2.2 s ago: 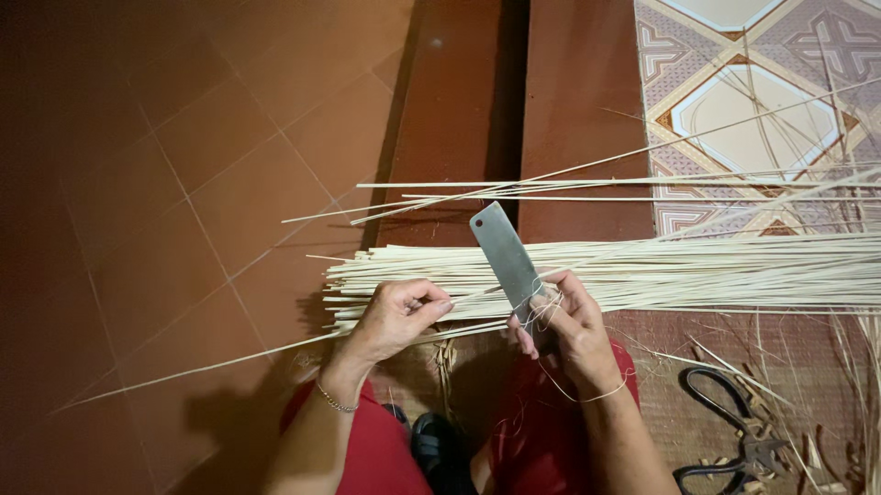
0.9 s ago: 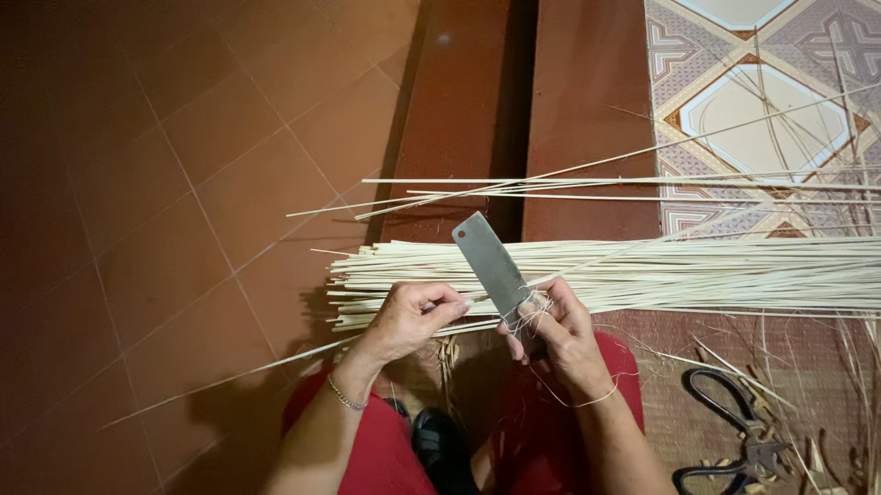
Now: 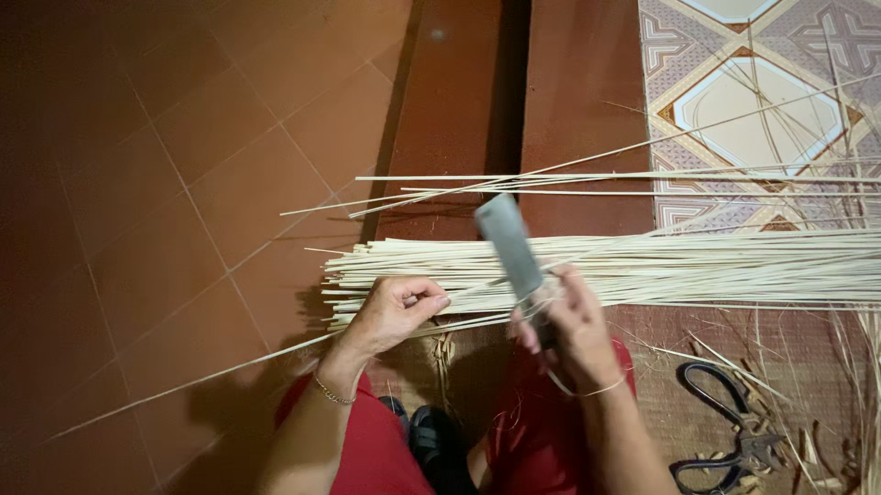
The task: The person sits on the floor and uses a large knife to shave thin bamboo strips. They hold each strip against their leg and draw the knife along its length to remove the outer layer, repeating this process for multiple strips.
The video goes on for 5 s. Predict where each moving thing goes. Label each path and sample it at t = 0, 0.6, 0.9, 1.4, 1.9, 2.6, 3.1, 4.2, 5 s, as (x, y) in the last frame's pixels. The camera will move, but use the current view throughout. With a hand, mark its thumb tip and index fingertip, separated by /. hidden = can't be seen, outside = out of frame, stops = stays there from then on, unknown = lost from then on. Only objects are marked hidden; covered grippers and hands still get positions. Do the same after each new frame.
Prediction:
large steel knife with wooden handle: (524, 275) (540, 272) (544, 273) (570, 265) (542, 272) (647, 259) (481, 304) (496, 296) (488, 293)
thin pale bamboo strip: (447, 298) (441, 301) (436, 301) (420, 300) (421, 301) (360, 306) (391, 309) (405, 311) (449, 301)
left hand: (446, 301)/(446, 307) (443, 302)/(445, 304) (439, 303)/(439, 306) (429, 301)/(431, 298) (427, 302)/(429, 302) (412, 294)/(415, 293) (449, 293)/(457, 286) (455, 291)/(459, 285) (457, 297)/(456, 301)
right hand: (545, 291)/(537, 276) (552, 289)/(552, 278) (554, 285)/(551, 282) (580, 278)/(580, 273) (557, 285)/(557, 276) (648, 265)/(644, 252) (499, 316)/(490, 270) (510, 303)/(500, 270) (506, 303)/(497, 291)

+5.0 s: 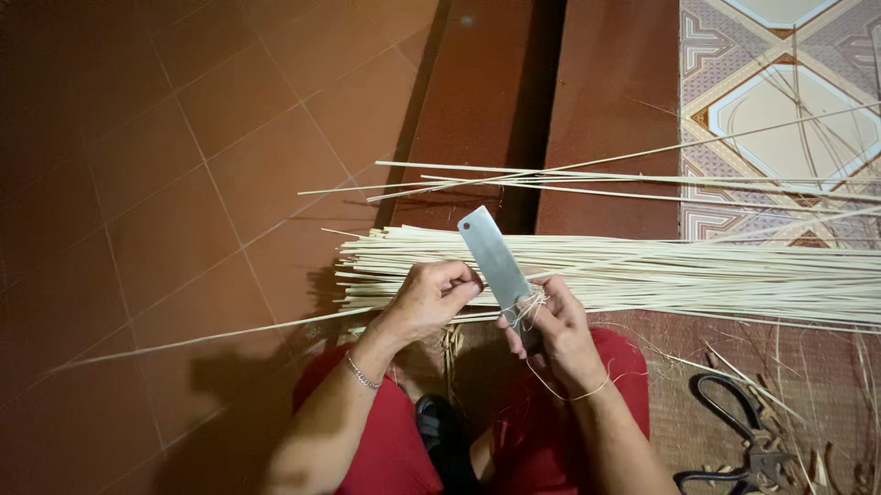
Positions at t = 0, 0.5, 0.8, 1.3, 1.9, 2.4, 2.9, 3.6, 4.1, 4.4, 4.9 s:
large steel knife with wooden handle: (509, 286) (560, 271) (587, 266) (598, 266) (648, 260) (503, 286) (567, 268) (556, 273) (590, 268) (616, 266) (698, 270)
thin pale bamboo strip: (468, 292) (482, 284) (470, 286) (459, 284) (425, 278) (436, 291) (419, 293) (434, 292) (412, 291) (408, 287) (371, 284)
left hand: (476, 288)/(474, 292) (467, 287)/(468, 290) (457, 287)/(456, 290) (448, 286)/(447, 288) (430, 279)/(431, 279) (479, 281)/(481, 279) (468, 284)/(470, 286) (466, 287)/(469, 289) (454, 287)/(455, 286) (435, 287)/(438, 286) (411, 272)/(414, 269)
right hand: (527, 298)/(518, 285) (574, 289)/(570, 277) (599, 281)/(592, 272) (611, 281)/(604, 271) (651, 271)/(642, 261) (523, 298)/(516, 287) (576, 281)/(571, 276) (565, 287)/(560, 281) (598, 280)/(588, 267) (628, 277)/(616, 259) (694, 275)/(682, 242)

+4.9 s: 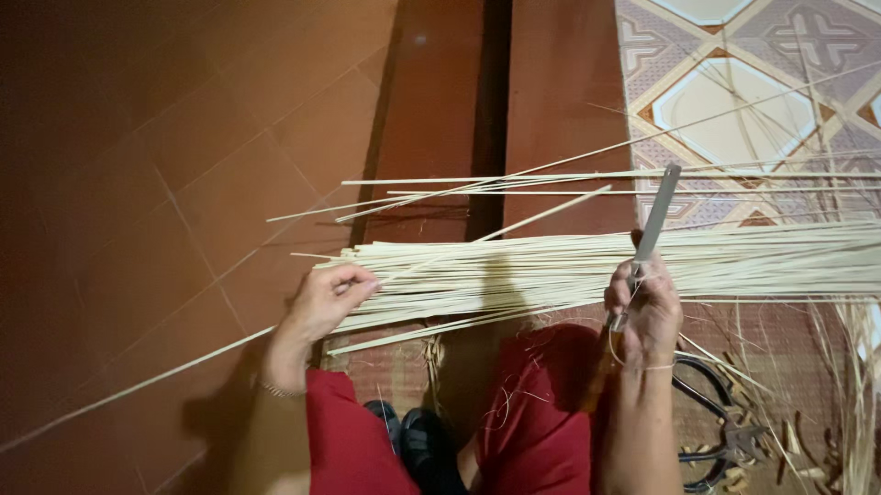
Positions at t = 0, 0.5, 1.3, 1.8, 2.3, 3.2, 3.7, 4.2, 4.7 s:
large steel knife with wooden handle: (640, 258) (476, 298) (583, 266) (549, 303) (554, 302) (566, 285) (566, 280) (562, 287) (561, 291)
thin pale bamboo strip: (324, 305) (340, 314) (311, 295) (304, 233) (294, 139) (572, 152) stops
left hand: (374, 289)/(378, 286) (404, 292)/(407, 292) (377, 264)/(380, 262) (47, 92)/(39, 58) (256, 146)/(253, 145) (471, 219)/(473, 226) (476, 226)/(475, 223) (469, 246)/(475, 249) (468, 246)/(476, 250)
right hand: (636, 263)/(624, 233) (490, 310)/(483, 265) (576, 280)/(580, 240) (554, 282)/(547, 257) (563, 289)/(556, 263) (576, 276)/(565, 262) (576, 269)/(564, 255) (575, 275)/(565, 257) (573, 277)/(563, 259)

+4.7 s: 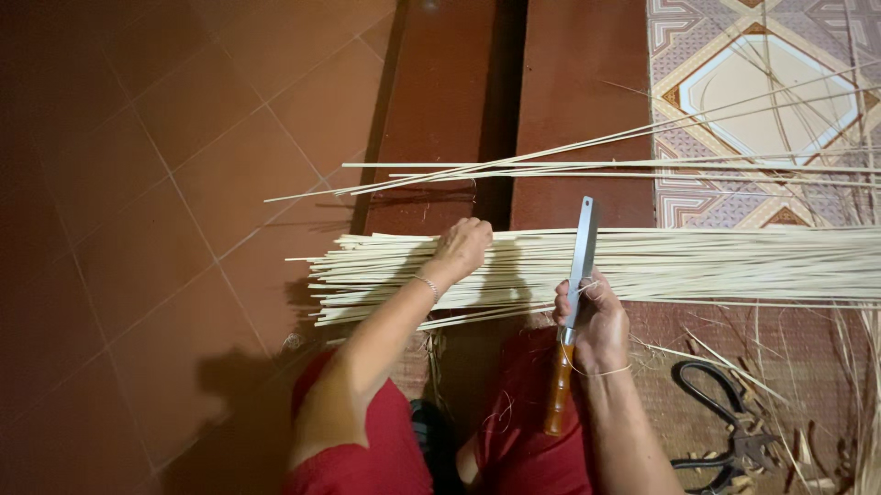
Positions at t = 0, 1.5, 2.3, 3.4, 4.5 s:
large steel knife with wooden handle: (573, 296) (483, 309) (550, 288) (557, 290) (525, 300)
thin pale bamboo strip: (557, 241) (507, 304) (505, 292) (487, 301) (460, 313)
left hand: (475, 240)/(483, 244) (430, 312)/(426, 315) (399, 305)/(400, 305) (419, 312)/(418, 314) (439, 316)/(437, 318)
right hand: (587, 283)/(576, 261) (496, 323)/(492, 312) (555, 304)/(556, 295) (566, 311)/(567, 303) (532, 320)/(535, 309)

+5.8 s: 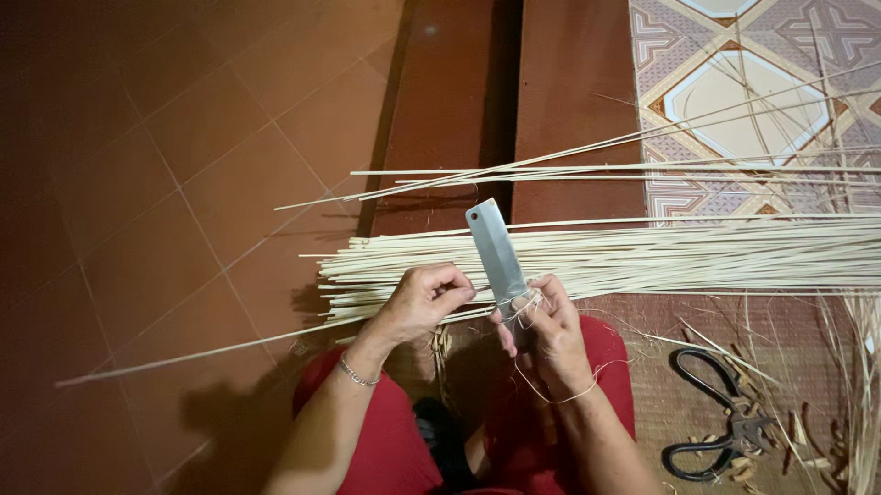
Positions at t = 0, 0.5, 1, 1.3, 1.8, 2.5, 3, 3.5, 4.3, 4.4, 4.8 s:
large steel knife with wooden handle: (507, 282) (582, 265) (508, 283) (539, 274) (603, 263) (706, 268) (610, 283) (561, 275) (492, 292) (492, 292) (524, 277)
thin pale bamboo strip: (468, 293) (456, 283) (509, 288) (481, 289) (470, 281) (449, 282) (439, 275) (460, 290) (483, 282) (482, 283) (476, 286)
left hand: (470, 294)/(468, 296) (430, 294)/(431, 295) (471, 296)/(472, 295) (462, 293)/(462, 295) (428, 292)/(430, 292) (402, 290)/(406, 289) (443, 274)/(449, 278) (458, 290)/(454, 298) (464, 288)/(468, 288) (466, 289)/(472, 287) (458, 291)/(461, 293)
right hand: (523, 297)/(529, 286) (590, 278)/(592, 271) (524, 300)/(531, 290) (551, 289)/(557, 282) (611, 279)/(616, 272) (715, 277)/(717, 269) (618, 297)/(612, 282) (567, 286)/(560, 270) (504, 301)/(501, 283) (505, 301)/(504, 285) (535, 294)/(535, 275)

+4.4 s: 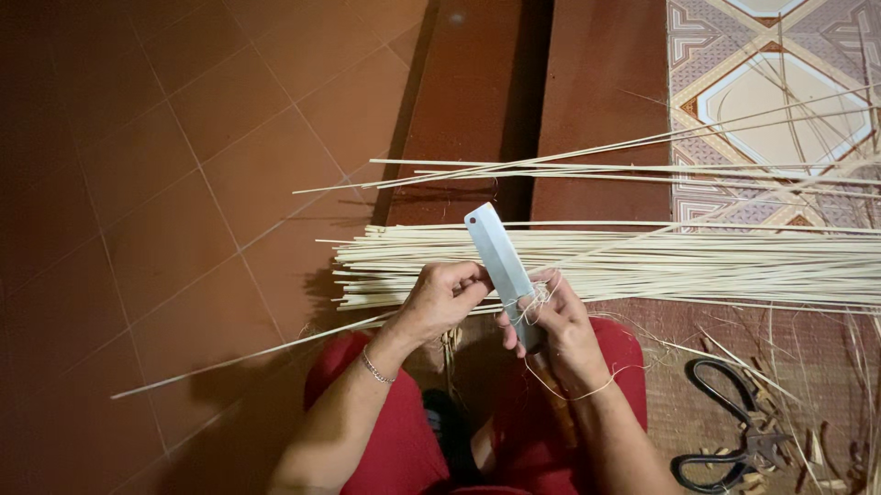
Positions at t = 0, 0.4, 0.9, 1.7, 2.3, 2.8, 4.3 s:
large steel knife with wooden handle: (512, 289) (547, 275) (582, 269) (562, 274) (631, 266) (614, 274) (821, 299)
thin pale bamboo strip: (502, 279) (496, 282) (482, 284) (494, 288) (481, 283) (482, 287) (448, 273)
left hand: (485, 284)/(491, 282) (477, 286)/(479, 288) (462, 289)/(461, 292) (479, 293)/(479, 295) (452, 291)/(450, 292) (455, 294)/(455, 293) (410, 276)/(413, 275)
right hand: (525, 299)/(525, 282) (557, 293)/(558, 274) (588, 285)/(591, 273) (574, 292)/(575, 275) (637, 285)/(640, 273) (620, 290)/(625, 282) (820, 300)/(821, 276)

